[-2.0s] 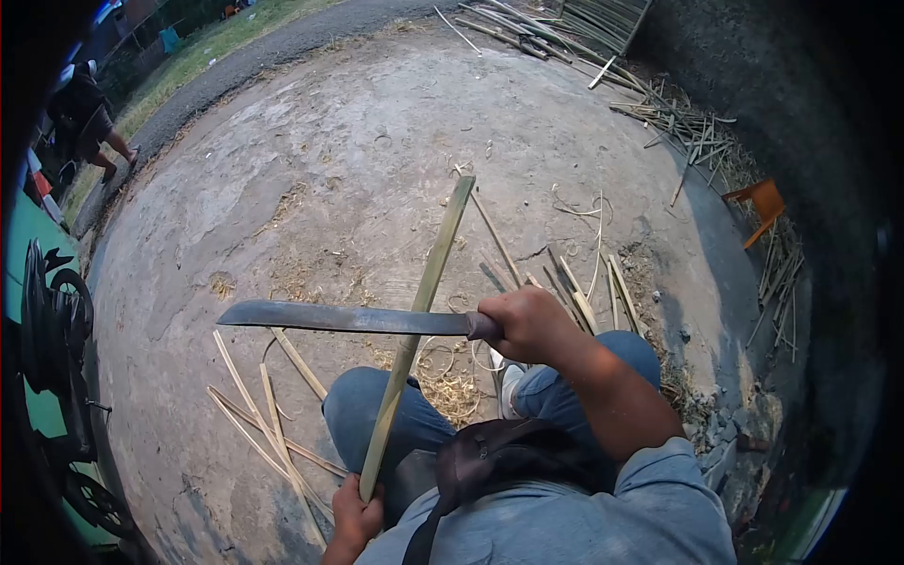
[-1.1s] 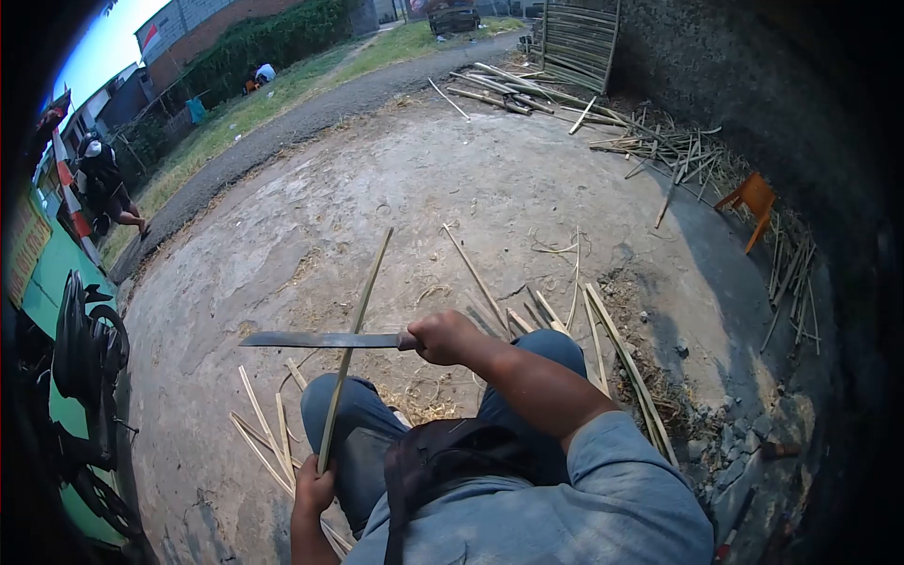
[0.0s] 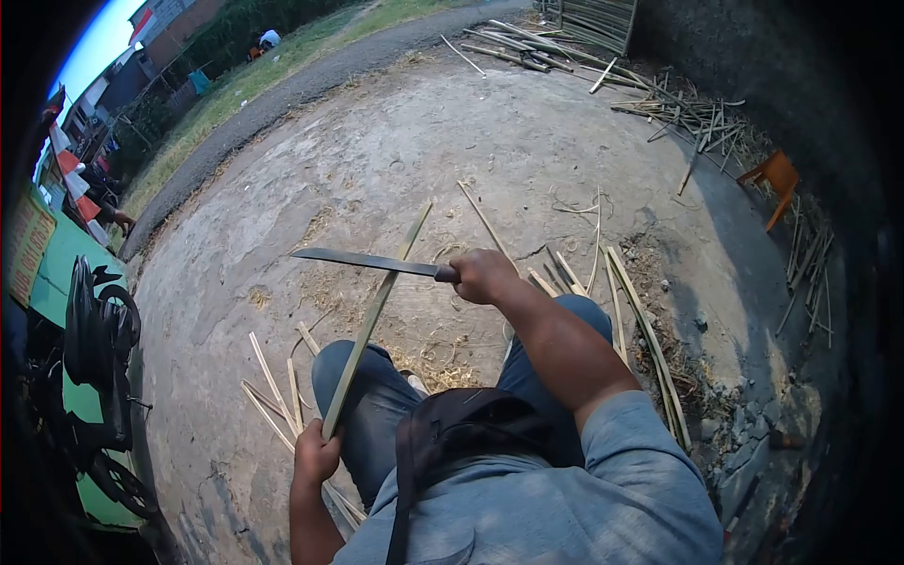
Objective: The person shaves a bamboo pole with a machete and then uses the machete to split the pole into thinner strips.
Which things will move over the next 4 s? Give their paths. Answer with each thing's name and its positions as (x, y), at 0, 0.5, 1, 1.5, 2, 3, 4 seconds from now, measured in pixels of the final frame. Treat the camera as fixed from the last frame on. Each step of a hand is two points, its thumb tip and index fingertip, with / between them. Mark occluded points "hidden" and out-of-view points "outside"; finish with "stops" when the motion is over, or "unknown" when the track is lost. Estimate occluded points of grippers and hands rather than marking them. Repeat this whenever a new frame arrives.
machete with brown handle: (381, 263) (383, 251) (364, 281) (352, 322) (370, 271) (356, 292) (378, 248)
right hand: (461, 284)/(457, 277) (459, 283)/(456, 278) (452, 290)/(450, 286) (440, 310)/(438, 307) (453, 292)/(448, 288) (444, 296)/(441, 295) (453, 282)/(450, 277)

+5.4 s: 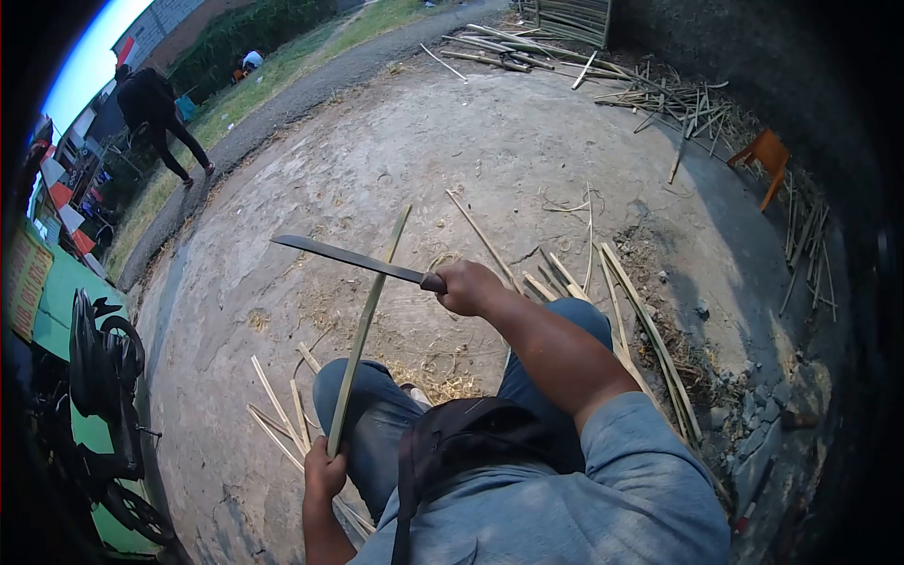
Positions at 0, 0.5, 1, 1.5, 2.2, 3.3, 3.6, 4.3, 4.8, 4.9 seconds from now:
machete with brown handle: (366, 261) (356, 279) (342, 346) (358, 277) (354, 285) (343, 328) (370, 262) (359, 279) (343, 337) (344, 331)
right hand: (445, 294)/(440, 289) (440, 295)/(435, 290) (427, 324)/(425, 323) (439, 303)/(435, 300) (436, 306)/(435, 304) (429, 313)/(428, 312) (443, 294)/(441, 290) (441, 298)/(437, 295) (429, 322)/(426, 319) (429, 317)/(427, 314)

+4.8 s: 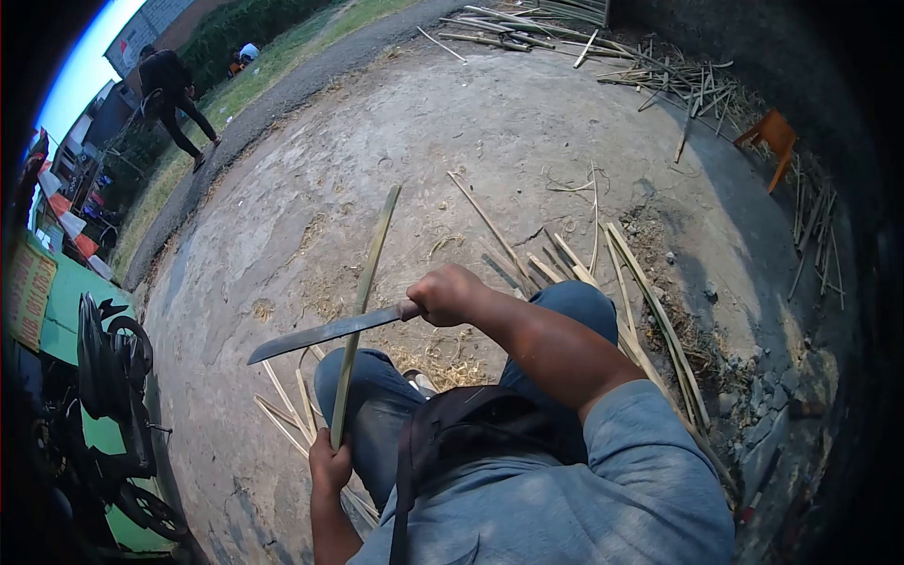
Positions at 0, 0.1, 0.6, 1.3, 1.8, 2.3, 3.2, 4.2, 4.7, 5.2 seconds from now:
machete with brown handle: (340, 326) (341, 320) (339, 294) (342, 297) (336, 338) (338, 304) (336, 325) (339, 344) (336, 330) (354, 277)
right hand: (428, 309)/(425, 306) (428, 303)/(426, 300) (427, 299)/(426, 296) (430, 297)/(429, 294) (424, 316)/(421, 315) (426, 298)/(428, 294) (427, 307)/(424, 304) (423, 317)/(419, 316) (424, 315)/(422, 313) (438, 283)/(436, 282)

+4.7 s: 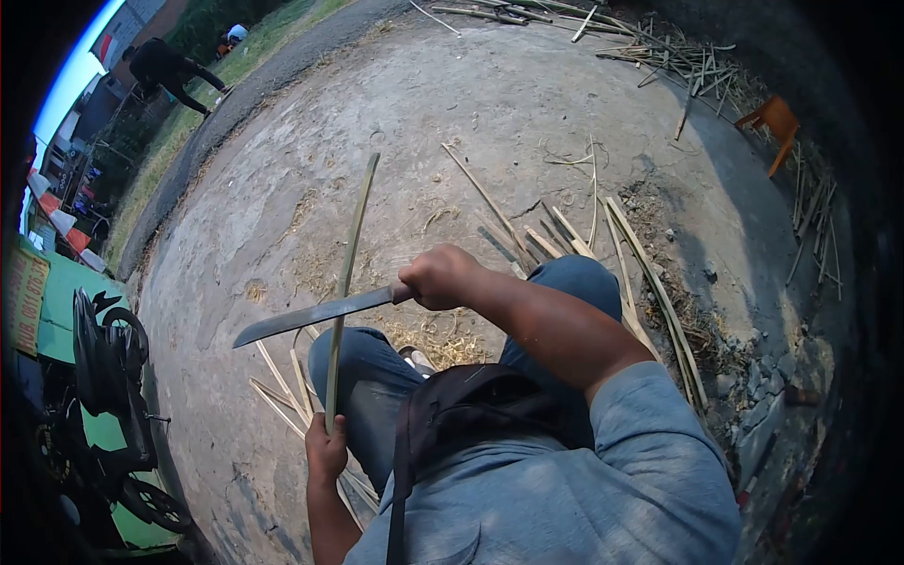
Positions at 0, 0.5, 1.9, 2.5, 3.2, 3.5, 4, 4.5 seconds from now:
machete with brown handle: (328, 309) (345, 253) (345, 266) (343, 263) (338, 299) stops
right hand: (420, 290)/(417, 289) (434, 257)/(432, 256) (436, 262)/(432, 259) (435, 264)/(431, 260) (430, 279)/(426, 275) (431, 275)/(429, 271) (426, 278)/(425, 275) (425, 280)/(426, 278)

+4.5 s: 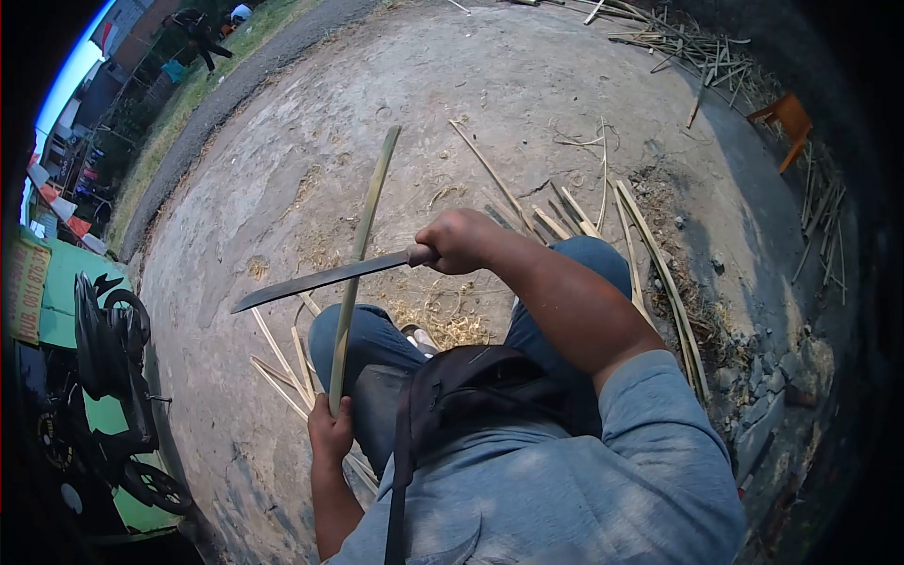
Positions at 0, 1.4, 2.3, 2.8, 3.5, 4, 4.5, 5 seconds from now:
machete with brown handle: (336, 274) (346, 242) (339, 304) (346, 241) (345, 255) (345, 264) (340, 299) (351, 299)
right hand: (431, 257)/(431, 255) (438, 242)/(435, 240) (433, 276)/(426, 273) (440, 243)/(439, 239) (441, 247)/(437, 244) (434, 252)/(436, 244) (432, 272)/(425, 269) (444, 273)/(436, 268)

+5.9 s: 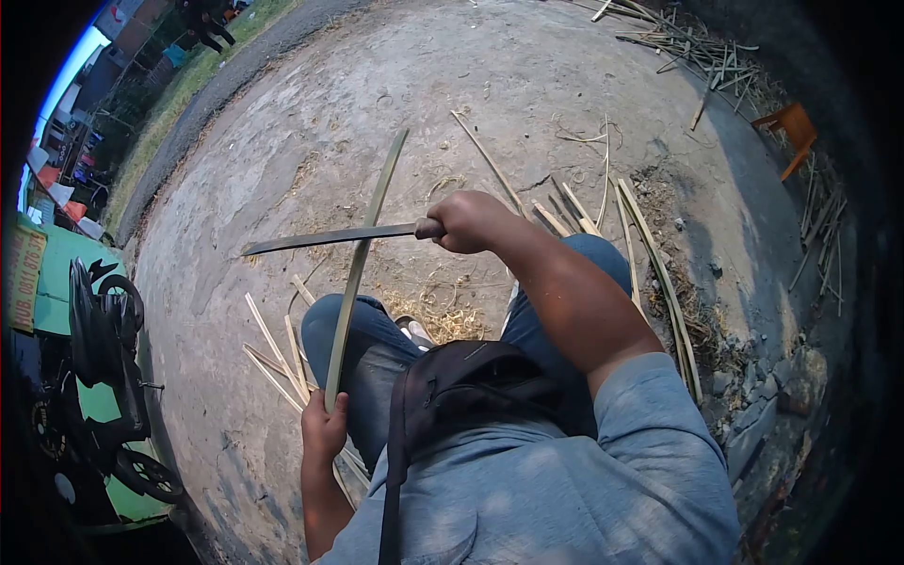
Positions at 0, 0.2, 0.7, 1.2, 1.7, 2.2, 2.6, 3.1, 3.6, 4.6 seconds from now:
machete with brown handle: (346, 234) (343, 242) (346, 233) (338, 292) (338, 251) (340, 260) (338, 256) (339, 254) (339, 281) (342, 248)
right hand: (443, 237)/(439, 231) (441, 245)/(435, 241) (436, 239)/(438, 231) (434, 264)/(430, 260) (436, 249)/(435, 245) (439, 247)/(435, 245) (430, 251)/(433, 246) (434, 246)/(433, 242) (434, 258)/(427, 256) (438, 243)/(434, 240)

